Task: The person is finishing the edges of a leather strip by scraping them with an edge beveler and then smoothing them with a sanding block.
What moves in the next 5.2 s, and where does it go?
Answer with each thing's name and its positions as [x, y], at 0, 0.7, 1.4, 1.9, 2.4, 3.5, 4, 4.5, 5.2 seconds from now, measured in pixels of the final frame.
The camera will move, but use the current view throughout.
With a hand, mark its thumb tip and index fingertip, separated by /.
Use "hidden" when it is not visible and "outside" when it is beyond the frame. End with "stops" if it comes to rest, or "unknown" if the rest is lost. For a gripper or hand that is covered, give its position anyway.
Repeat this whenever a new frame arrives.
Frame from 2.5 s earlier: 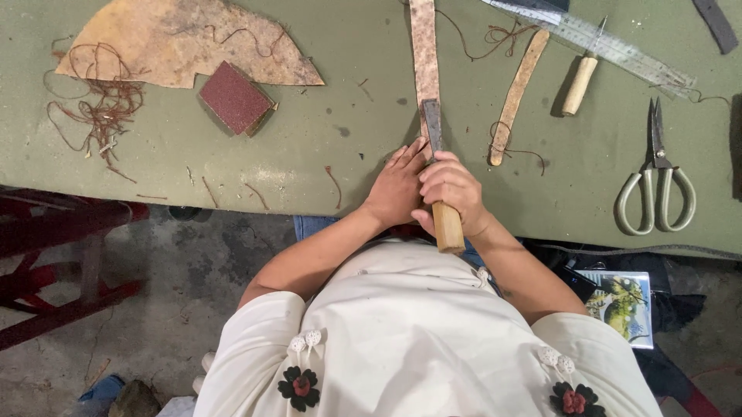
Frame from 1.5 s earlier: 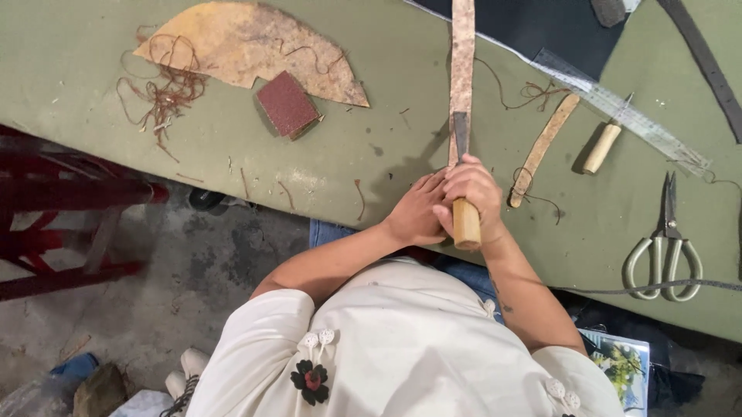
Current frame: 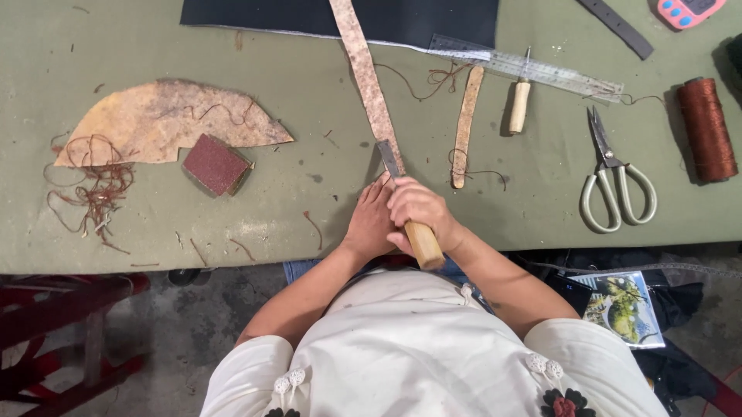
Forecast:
wooden-handled scraping knife: [407, 206] [410, 198] [403, 186] [407, 192] [414, 194] [387, 155] [386, 155] [388, 156] [420, 214]
right hand: [383, 237]/[397, 227] [383, 225]/[396, 215] [377, 212]/[390, 205] [381, 215]/[395, 210] [388, 218]/[401, 210] [365, 183]/[374, 174] [363, 183]/[372, 174] [367, 184]/[373, 172] [398, 246]/[405, 225]

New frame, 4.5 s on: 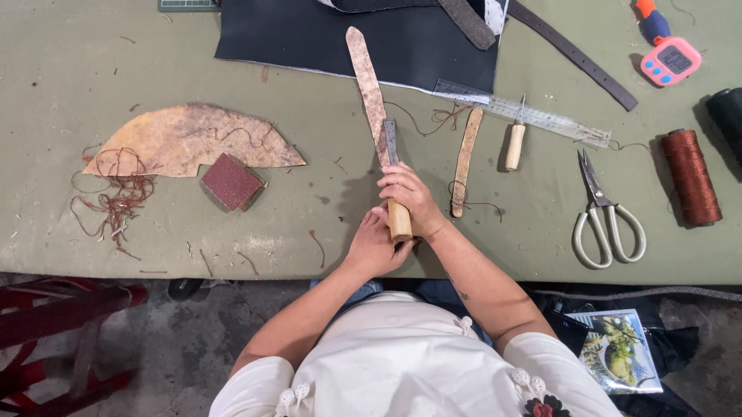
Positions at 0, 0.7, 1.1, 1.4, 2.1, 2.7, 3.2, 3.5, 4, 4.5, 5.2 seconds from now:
wooden-handled scraping knife: [395, 182] [423, 236] [407, 218] [417, 242] [408, 228] [413, 218] [413, 220] [415, 217] [415, 216] [419, 232] [427, 223]
left hand: [410, 240]/[402, 219] [412, 245]/[409, 226] [403, 251]/[406, 222] [408, 250]/[407, 221] [406, 250]/[405, 219] [389, 297]/[401, 301] [391, 233]/[398, 228] [394, 183]/[393, 164] [396, 186]/[392, 163] [410, 215]/[392, 177] [387, 194]/[391, 180]
right hand: [374, 207]/[381, 196] [400, 265]/[408, 247] [381, 243]/[392, 229] [394, 267]/[402, 251] [383, 253]/[393, 241] [394, 243]/[403, 227] [393, 244]/[400, 230] [394, 240]/[402, 227] [395, 240]/[402, 227] [403, 253]/[411, 239] [410, 241]/[421, 230]

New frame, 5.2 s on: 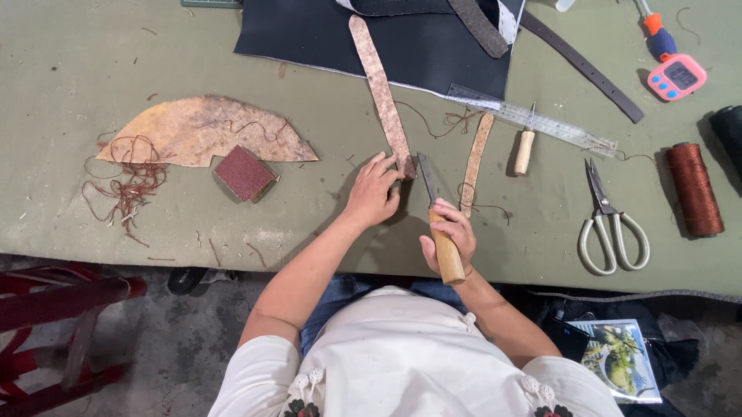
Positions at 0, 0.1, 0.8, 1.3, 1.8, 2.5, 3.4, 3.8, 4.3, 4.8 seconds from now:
wooden-handled scraping knife: [437, 219] [437, 219] [461, 207] [468, 207] [456, 212] [418, 217] [403, 224] [403, 196] [400, 195] [402, 224]
long tan leather strip with pointed tip: [384, 96] [384, 97] [382, 92] [400, 91] [403, 109] [398, 127] [396, 144] [395, 140] stops
left hand: [396, 192]/[400, 179] [394, 192]/[401, 179] [421, 172]/[413, 168] [402, 186]/[410, 167] [412, 251]/[409, 221] [414, 254]/[412, 210] [407, 241]/[416, 207] [419, 249]/[415, 202] [421, 253]/[408, 208] [407, 247]/[414, 213]
right hand: [420, 236]/[431, 226] [420, 236]/[431, 226] [444, 225]/[458, 214] [453, 217]/[464, 209] [435, 224]/[449, 214] [402, 225]/[407, 220] [385, 236]/[387, 228] [385, 204]/[389, 195] [383, 200]/[386, 194] [382, 235]/[385, 224]

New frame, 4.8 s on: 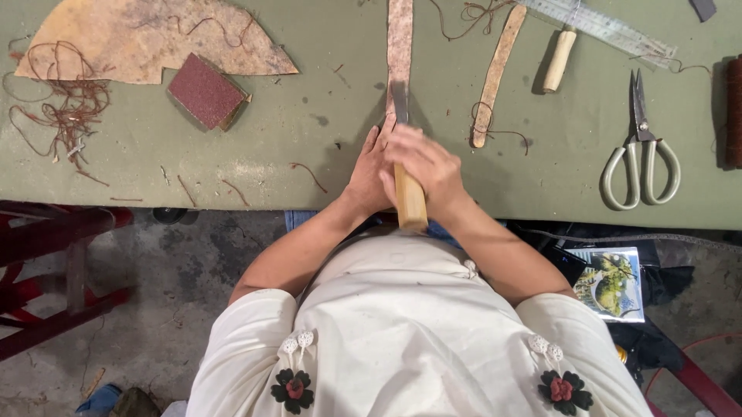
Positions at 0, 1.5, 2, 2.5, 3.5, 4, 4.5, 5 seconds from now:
wooden-handled scraping knife: [406, 159] [402, 149] [410, 170] [419, 97] [412, 138] [409, 156] [418, 148] [431, 160]
long tan leather strip with pointed tip: [399, 35] [404, 7] outside outside [408, 59] [421, 36] [416, 32] [415, 27]
left hand: [409, 179]/[418, 138] [404, 162]/[408, 131] [404, 167]/[414, 127] [418, 166]/[410, 124] [421, 162]/[412, 121] [402, 164]/[403, 134] [398, 167]/[404, 129] [399, 176]/[409, 126]
right hand: [382, 172]/[386, 159] [378, 167]/[380, 152] [388, 188]/[390, 172] [397, 113]/[406, 94] unknown

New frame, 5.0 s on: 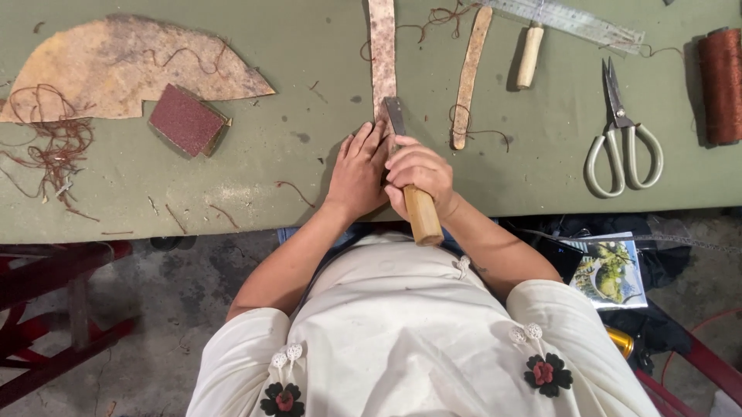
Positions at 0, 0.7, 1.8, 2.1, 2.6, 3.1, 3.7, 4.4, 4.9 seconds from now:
wooden-handled scraping knife: [410, 173] [393, 149] [399, 149] [398, 129] [400, 123] [396, 173] [394, 170] [397, 168] [389, 138]
long tan leather strip with pointed tip: [383, 46] [378, 21] [373, 26] [374, 29] [373, 24] [374, 30] stops
left hand: [386, 188]/[391, 139] [393, 184]/[386, 147] [395, 182]/[390, 144] [397, 182]/[390, 147] [399, 179]/[391, 143] [391, 183]/[389, 149] [393, 184]/[391, 147] stops
right hand: [383, 188]/[393, 189] [362, 168]/[374, 165] [366, 166]/[378, 162] [363, 146]/[379, 141] [368, 141]/[381, 134] [361, 199]/[376, 189] [363, 195]/[375, 184] [366, 191]/[378, 183] [358, 162]/[369, 153]

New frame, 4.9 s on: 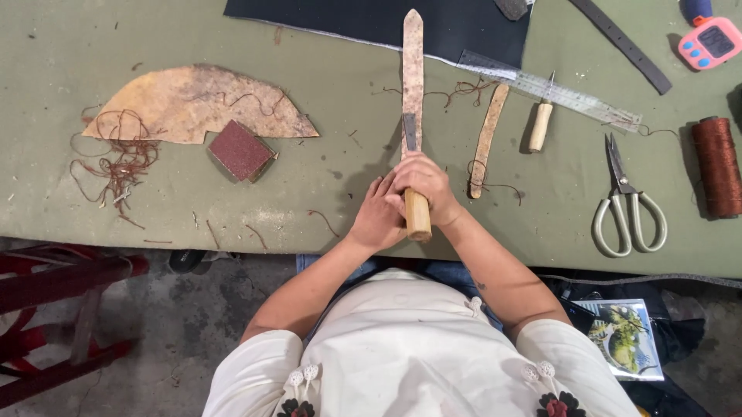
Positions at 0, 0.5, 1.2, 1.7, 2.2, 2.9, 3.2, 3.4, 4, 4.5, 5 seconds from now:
wooden-handled scraping knife: [414, 178] [424, 188] [427, 189] [436, 215] [426, 180] [426, 188] [431, 216] [432, 184] [431, 211] [428, 217] [419, 183]
right hand: [385, 197]/[394, 190] [394, 207]/[405, 199] [399, 209]/[409, 198] [410, 232]/[417, 219] [396, 201]/[406, 190] [395, 210]/[406, 197] [401, 236]/[411, 226] [402, 202]/[412, 193] [400, 227]/[410, 218] [398, 235]/[408, 225] [390, 204]/[400, 193]

